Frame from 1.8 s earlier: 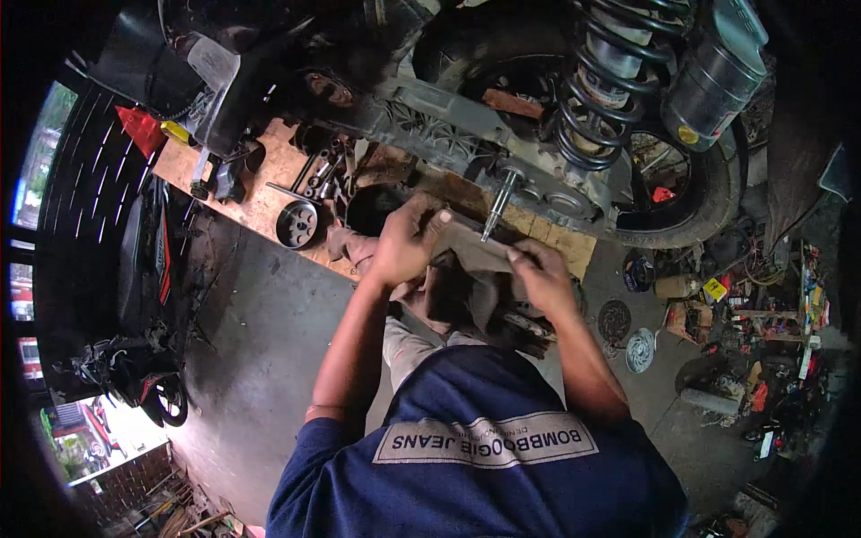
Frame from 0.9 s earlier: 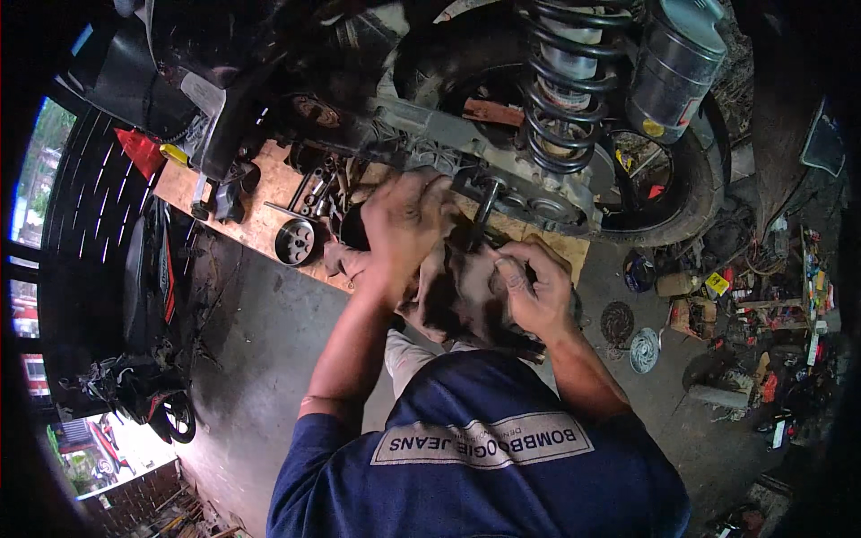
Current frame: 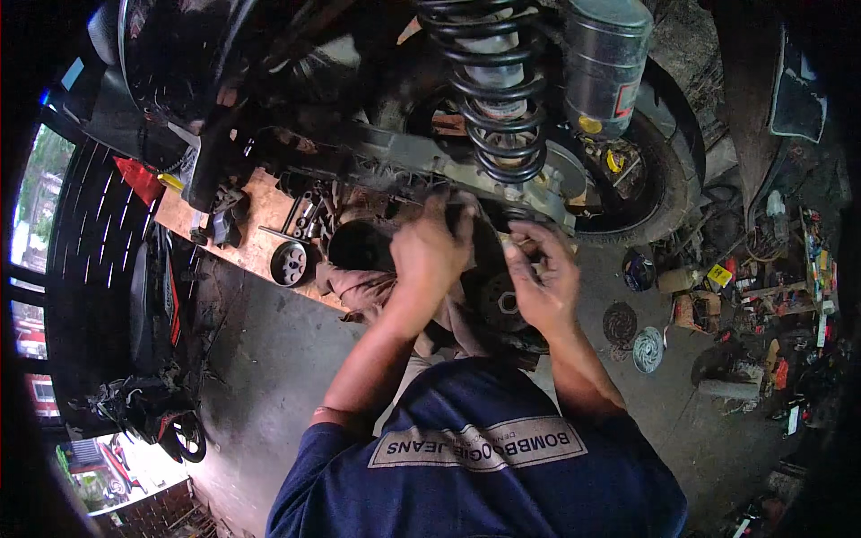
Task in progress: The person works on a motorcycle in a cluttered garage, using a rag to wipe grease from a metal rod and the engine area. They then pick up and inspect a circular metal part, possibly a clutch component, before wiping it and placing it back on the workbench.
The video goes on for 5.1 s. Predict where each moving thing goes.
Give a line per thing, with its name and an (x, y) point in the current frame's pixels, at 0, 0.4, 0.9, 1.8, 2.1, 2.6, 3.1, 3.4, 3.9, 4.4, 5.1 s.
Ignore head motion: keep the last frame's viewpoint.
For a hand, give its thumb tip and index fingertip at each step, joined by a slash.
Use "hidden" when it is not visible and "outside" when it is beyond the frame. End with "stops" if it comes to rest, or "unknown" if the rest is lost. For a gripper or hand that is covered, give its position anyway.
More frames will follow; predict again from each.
brownish-pink rag: (433, 289) (378, 293) (380, 294) (372, 292) (390, 292) (329, 296) (222, 301) (211, 232) (245, 219) (236, 238) (236, 238)
wooden brush with red tip: hidden hidden hidden hidden hidden hidden (357, 287) (357, 287) (429, 282) (442, 272) (524, 264)
motorcycle rear wheel: (541, 134) (541, 134) (547, 138) (515, 152) stops
left hand: (460, 214)/(440, 206) (474, 223)/(441, 216) (473, 223)/(447, 227) (460, 246)/(450, 262) (444, 291)/(446, 282) (294, 310)/(298, 282) (218, 302)/(208, 290) (205, 239)/(202, 230) (243, 245)/(233, 239) (298, 276)/(293, 266) (347, 293)/(348, 285)
right hand: (512, 247)/(519, 226) (653, 141)/(679, 120) (648, 151)/(703, 132) (610, 257)/(618, 250) (593, 269)/(601, 260) (349, 333)/(336, 298) (240, 328)/(233, 300) (333, 306)/(337, 289) (465, 294)/(485, 296) (486, 290)/(500, 290) (550, 269)/(552, 261)

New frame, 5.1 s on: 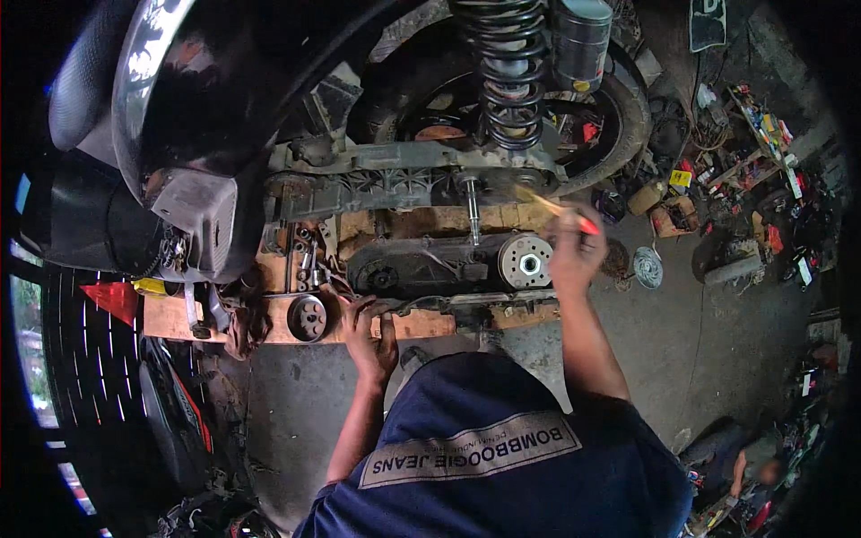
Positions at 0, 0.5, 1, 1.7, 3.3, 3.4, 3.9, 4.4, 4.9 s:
wooden brush with red tip: (554, 208) (518, 245) (529, 265) (532, 249) (472, 243) (450, 280) (450, 270) (439, 264) (437, 267)
left hand: (384, 316)/(382, 308) (394, 312)/(394, 306) (390, 302)/(388, 297) (387, 302)/(385, 296) (310, 372)/(307, 367) (313, 361)/(309, 356) (320, 341)/(315, 335) (279, 343)/(275, 338) (271, 324)/(269, 320)
right hand: (564, 212)/(561, 206) (509, 244)/(512, 225) (515, 263)/(514, 247) (520, 253)/(521, 239) (468, 248)/(471, 240) (449, 280)/(451, 271) (448, 273)/(449, 264) (441, 272)/(438, 260) (458, 264)/(459, 250)

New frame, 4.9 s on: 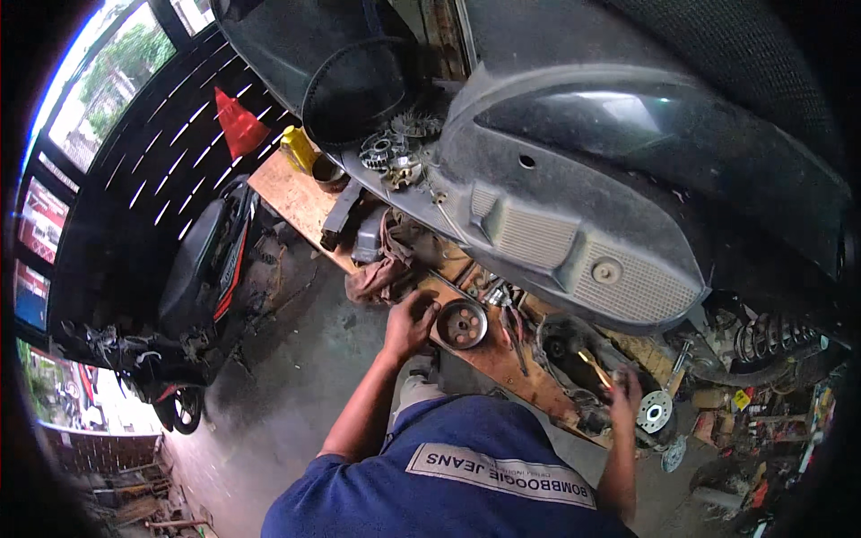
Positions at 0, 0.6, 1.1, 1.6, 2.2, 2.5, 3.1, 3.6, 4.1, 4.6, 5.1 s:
small cream slide piece: hidden hidden (414, 178) (414, 178) (414, 178) (414, 178) hidden hidden (415, 154) (415, 171) (416, 190)
left hand: (436, 306)/(432, 298) (374, 204)/(378, 214) (378, 165)/(367, 157) (379, 153)/(370, 157) (373, 154)/(375, 157) (370, 159)/(369, 166) (363, 189)/(361, 183) (393, 199)/(391, 192) (396, 186)/(397, 199) (399, 185)/(398, 195) (399, 181)/(398, 192)
right hand: (614, 377)/(618, 366) (545, 365)/(545, 370) (497, 333)/(505, 333) (458, 330)/(467, 325) (441, 310)/(450, 306) (406, 275)/(412, 269) (397, 176)/(408, 164) (404, 181)/(412, 176) (417, 143)/(421, 145) (429, 137)/(422, 137) (411, 177)/(425, 171)

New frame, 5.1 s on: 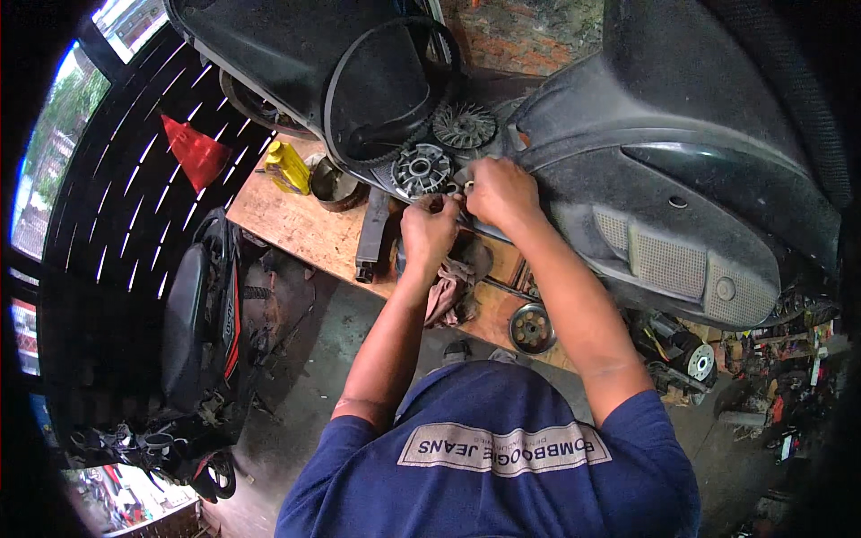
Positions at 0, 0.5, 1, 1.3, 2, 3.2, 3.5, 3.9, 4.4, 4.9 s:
notched silver ramp plate: (467, 186) (468, 220) (488, 277) (484, 288) (481, 310) (493, 329) (500, 331) (512, 331) (514, 326) (498, 303)
small cream slide piece: (510, 215) (524, 244) hidden hidden hidden (505, 323) (510, 326) (518, 325) (516, 325) (495, 289)
small cream slide piece: (470, 187) (529, 266) hidden hidden hidden hidden hidden hidden hidden (532, 314)
left hand: (455, 197)/(448, 208) (440, 233)/(442, 238) (457, 294)/(452, 287) (468, 295)/(467, 282) (476, 309)/(475, 300) (488, 319)/(485, 314) (495, 322)/(489, 317) (499, 317)/(492, 312) (506, 317)/(497, 311) (486, 294)/(483, 284)
right hand: (470, 190)/(481, 181) (541, 233)/(512, 243) (509, 289)/(502, 294) (499, 297)/(497, 303) (533, 298)/(518, 293) (515, 314)/(509, 311) (517, 319)/(514, 316) (534, 316)/(528, 312) (520, 319)/(521, 312) (539, 294)/(524, 288)

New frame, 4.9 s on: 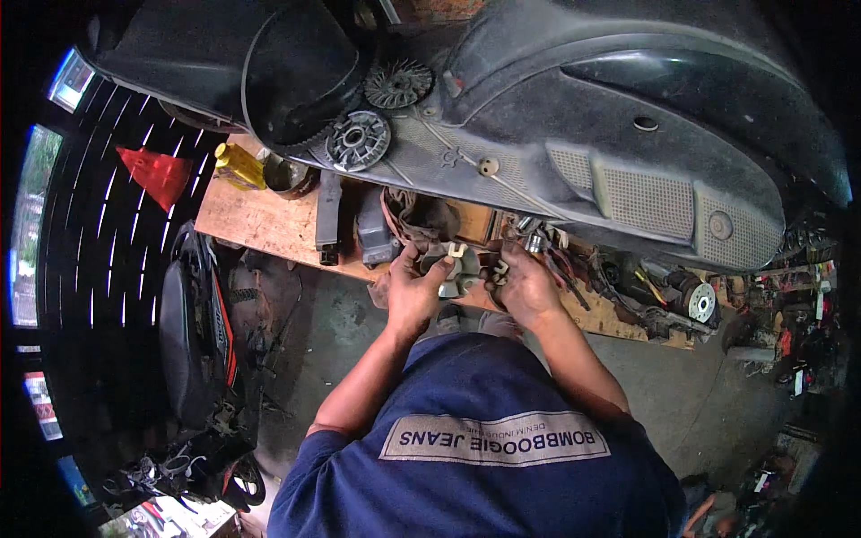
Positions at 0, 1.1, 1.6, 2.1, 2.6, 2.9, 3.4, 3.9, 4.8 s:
notched silver ramp plate: (451, 269) (465, 276) (466, 284) (462, 284) (454, 271) (447, 264) (463, 280) stops
small cream slide piece: (457, 250) (446, 259) (447, 273) (442, 272) (431, 266) (424, 262) hidden hidden (454, 301)
small cream slide piece: (502, 272) (501, 267) (487, 278) (480, 274) (472, 258) (460, 245) (460, 260) (458, 256) (453, 259)
left hand: (448, 258)/(443, 247) (457, 278)/(454, 259) (470, 282)/(466, 272) (464, 276)/(459, 266) (457, 267)/(451, 258) (441, 263)/(440, 255) (449, 266)/(451, 263) (452, 267)/(449, 264) (455, 270)/(452, 264)
right hand: (508, 249)/(491, 245) (517, 259)/(506, 257) (501, 267)/(502, 265) (489, 269)/(493, 274) (481, 273)/(478, 260) (508, 272)/(502, 251) (518, 262)/(508, 259) (501, 273)/(501, 271) (488, 271)/(490, 265)

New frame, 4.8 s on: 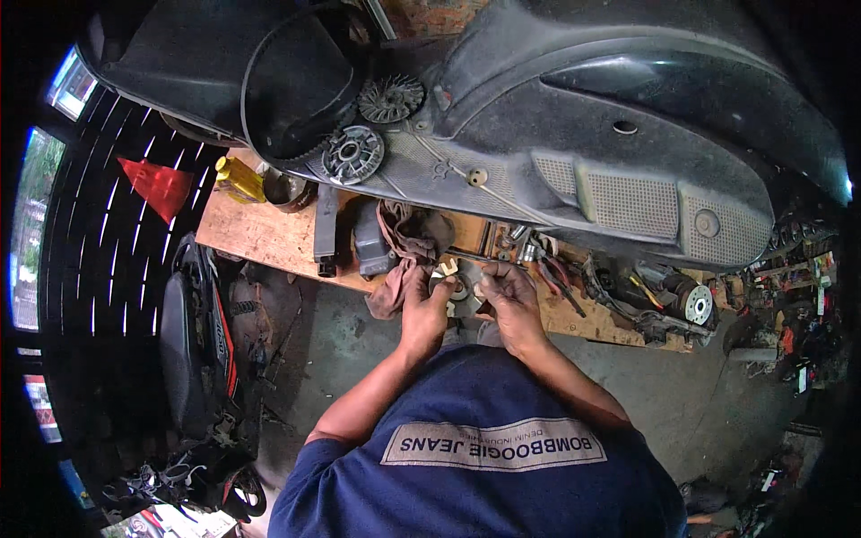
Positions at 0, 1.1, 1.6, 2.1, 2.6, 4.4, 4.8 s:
notched silver ramp plate: (457, 288) (482, 299) (494, 287) (488, 289) (480, 273) (454, 287) (445, 286)
small cream slide piece: (449, 309) (456, 308) (468, 293) (464, 295) (455, 279) hidden hidden
small cream slide piece: (448, 268) (483, 272) (496, 261) (491, 265) (483, 246) (446, 271) (438, 271)
small cream slide piece: (480, 289) (499, 314) (511, 303) (504, 306) (495, 290) hidden hidden
round ribbed variator pulley: (352, 155) (352, 155) (357, 154) (343, 186) (390, 287) (438, 293) (430, 289)
left hand: (450, 279)/(447, 273) (467, 274)/(470, 276) (333, 167)/(328, 179) (319, 189)/(329, 179) (353, 280)/(396, 258) (421, 279)/(443, 258) (419, 279)/(437, 257)
right hand: (483, 279)/(485, 273) (520, 294)/(469, 281) (539, 284)/(470, 268) (531, 289)/(467, 273) (518, 275)/(465, 249) (443, 318)/(463, 258) (435, 315)/(458, 259)

